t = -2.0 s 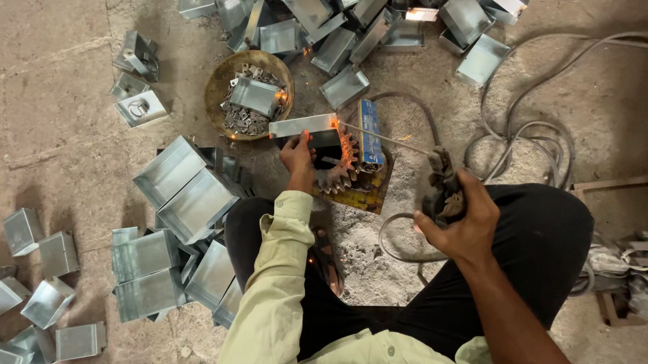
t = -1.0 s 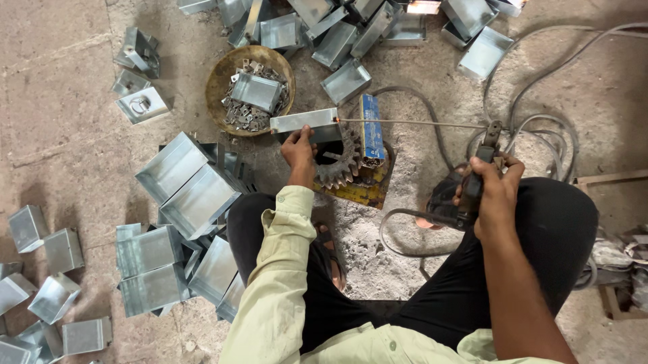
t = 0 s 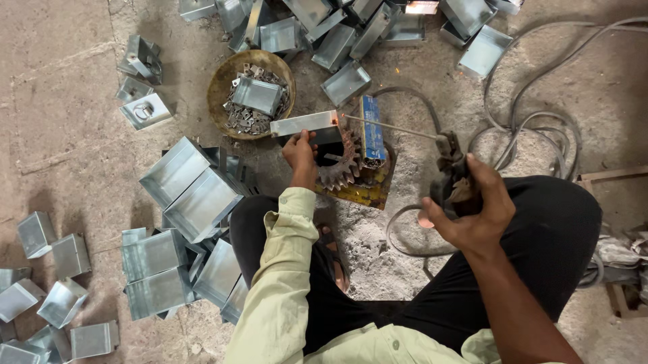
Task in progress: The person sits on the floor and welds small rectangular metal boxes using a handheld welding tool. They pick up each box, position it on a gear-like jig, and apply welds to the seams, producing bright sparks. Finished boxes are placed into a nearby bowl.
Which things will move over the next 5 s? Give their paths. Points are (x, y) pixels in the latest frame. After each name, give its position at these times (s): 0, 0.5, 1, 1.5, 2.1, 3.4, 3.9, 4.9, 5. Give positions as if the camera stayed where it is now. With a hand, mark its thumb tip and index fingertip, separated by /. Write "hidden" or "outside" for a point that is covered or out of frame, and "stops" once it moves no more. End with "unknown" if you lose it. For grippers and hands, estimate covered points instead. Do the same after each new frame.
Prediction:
black welding electrode holder with rod: (455, 180) (444, 179) (448, 177) (446, 175) (482, 168) (439, 186) (437, 185) (462, 176) (468, 173)
right hand: (429, 197)/(470, 158) (422, 200)/(460, 162) (426, 197)/(465, 158) (422, 196)/(460, 158) (471, 157)/(505, 143) (418, 207)/(456, 169) (417, 204)/(453, 166) (437, 196)/(480, 161) (439, 195)/(482, 161)

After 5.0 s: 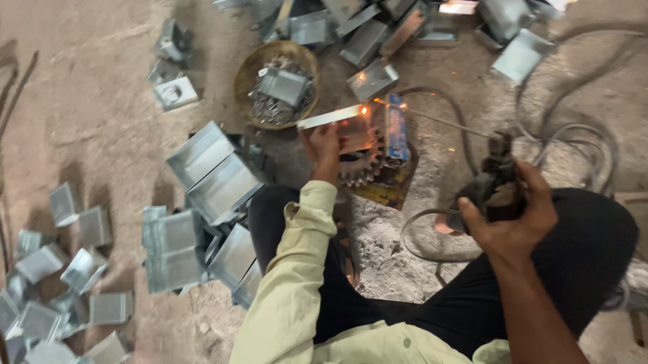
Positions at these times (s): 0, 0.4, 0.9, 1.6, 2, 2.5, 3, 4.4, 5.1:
black welding electrode holder with rod: (499, 179) (500, 180) (485, 187) (468, 188) (467, 185) (468, 185) (466, 185) (501, 189) (475, 190)
rectangular galvanized metal box: (334, 128) (330, 123) (339, 131) (342, 128) (339, 131) (341, 133) (340, 131) (354, 140) (331, 130)
left hand: (334, 124)/(337, 122) (343, 138)/(347, 128) (345, 123)/(354, 114) (317, 131)/(316, 114) (310, 127)/(309, 115) (309, 127)/(307, 118) (313, 125)/(310, 118) (348, 146)/(343, 125) (330, 132)/(325, 128)
right hand: (465, 199)/(516, 167) (468, 197)/(520, 162) (454, 204)/(503, 169) (444, 205)/(489, 170) (444, 204)/(486, 168) (444, 205)/(488, 168) (442, 204)/(485, 168) (467, 200)/(523, 169) (447, 209)/(491, 174)

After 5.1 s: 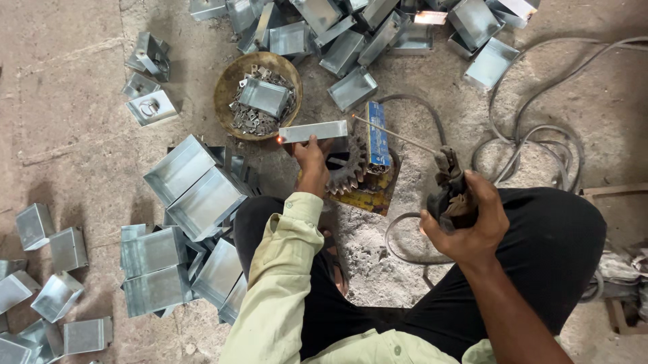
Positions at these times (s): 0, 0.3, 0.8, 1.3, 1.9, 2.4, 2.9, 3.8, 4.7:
black welding electrode holder with rod: (453, 190) (444, 191) (445, 187) (449, 186) (448, 184) (464, 183) (494, 185) (480, 172) (452, 170)
rectangular galvanized metal box: (314, 134) (315, 132) (314, 131) (312, 132) (313, 132) (310, 131) (316, 135) hidden (86, 321)
rectangular galvanized metal box: (207, 204) (207, 204) (207, 204) (207, 204) (207, 204) (207, 204) (207, 204) (214, 185) (337, 131)
left hand: (313, 136)/(308, 133) (310, 133)/(314, 136) (310, 133)/(316, 138) (310, 133)/(313, 138) (311, 133)/(315, 138) (307, 133)/(310, 137) (316, 130)/(311, 130) (219, 202)/(214, 192) (333, 145)/(328, 110)
right hand: (427, 209)/(467, 174) (423, 211)/(461, 173) (426, 207)/(459, 171) (422, 207)/(462, 170) (424, 207)/(462, 171) (436, 206)/(482, 168) (471, 195)/(483, 196) (450, 190)/(496, 162) (428, 190)/(470, 153)

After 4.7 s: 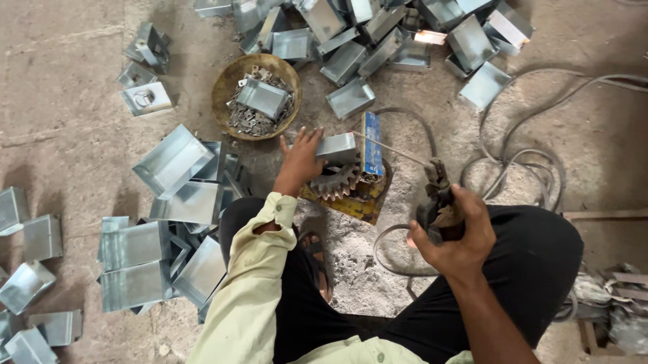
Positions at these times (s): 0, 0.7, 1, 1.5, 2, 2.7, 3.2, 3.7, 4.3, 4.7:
black welding electrode holder with rod: (438, 202) (454, 197) (452, 198) (453, 195) (459, 195) (462, 197) (450, 200) (448, 197) (446, 195) (461, 192)
rectangular galvanized metal box: (329, 151) (327, 153) (330, 152) (331, 153) (325, 143) (319, 132) (318, 141) stops
left hand: (323, 164)/(321, 128) (297, 136)/(294, 117) (297, 137)/(296, 117) (296, 137)/(296, 118) (308, 140)/(290, 113) (315, 132)/(310, 132) (314, 141)/(317, 144) stops
right hand: (415, 220)/(456, 188) (426, 216)/(469, 183) (427, 216)/(468, 183) (426, 216)/(464, 182) (432, 213)/(471, 181) (432, 214)/(478, 181) (423, 217)/(463, 183) (422, 217)/(460, 181) (423, 213)/(459, 180) (434, 211)/(477, 180)

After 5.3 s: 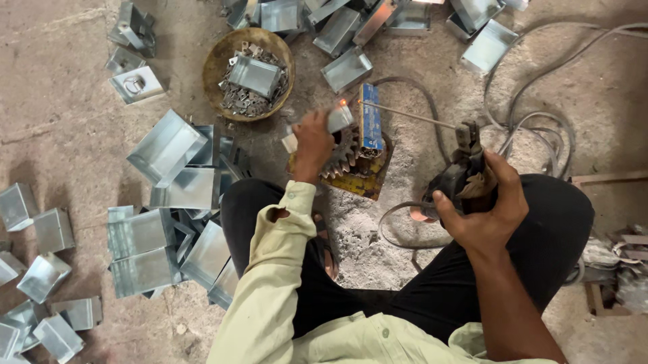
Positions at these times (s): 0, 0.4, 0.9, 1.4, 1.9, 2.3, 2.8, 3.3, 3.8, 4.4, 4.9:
black welding electrode holder with rod: (469, 170) (460, 170) (456, 168) (452, 171) (452, 169) (468, 170) (473, 168) (444, 170) (431, 170) (436, 165) (437, 164)
rectangular galvanized metal box: (319, 127) (323, 129) (325, 131) (325, 133) (327, 132) (327, 133) (324, 111) (306, 117) stops
left hand: (323, 132)/(329, 112) (329, 122)/(329, 108) (295, 103)/(291, 87) (287, 103)/(283, 89) (290, 103)/(287, 91) (285, 102)/(282, 88) (328, 129)/(309, 120) (306, 117)/(306, 119) (309, 116)/(313, 120) stops
right hand: (440, 189)/(488, 154) (431, 192)/(476, 154) (427, 191)/(471, 152) (426, 191)/(468, 154) (424, 192)/(465, 155) (436, 189)/(486, 153) (439, 186)/(490, 151) (419, 192)/(459, 155) (409, 187)/(444, 152) (413, 182)/(449, 146) (413, 182)/(449, 146)

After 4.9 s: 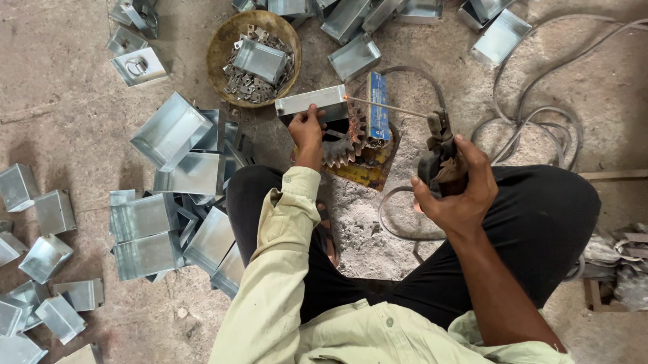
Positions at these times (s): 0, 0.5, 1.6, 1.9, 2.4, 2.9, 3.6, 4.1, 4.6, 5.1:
black welding electrode holder with rod: (443, 157) (476, 156) (433, 163) (448, 165) (438, 166) (438, 162) (448, 161) (468, 149) (485, 148) (467, 154)
rectangular galvanized metal box: (311, 104) (310, 104) (309, 104) (312, 105) (310, 107) (312, 107) (315, 105) (323, 111) outside (59, 278)
left hand: (313, 105)/(317, 111) (312, 105)/(317, 110) (313, 107)/(317, 110) (313, 107)/(318, 111) (311, 109)/(315, 113) (315, 109)/(319, 111) (317, 108)/(318, 109) (316, 106)/(312, 109) (51, 202)/(18, 187) (189, 146)/(191, 143)
right hand: (418, 175)/(457, 138) (475, 144)/(498, 133) (408, 187)/(443, 149) (417, 185)/(466, 149) (411, 184)/(451, 148) (412, 184)/(452, 150) (420, 179)/(464, 145) (446, 175)/(482, 153) (468, 164)/(487, 152) (439, 170)/(484, 145)

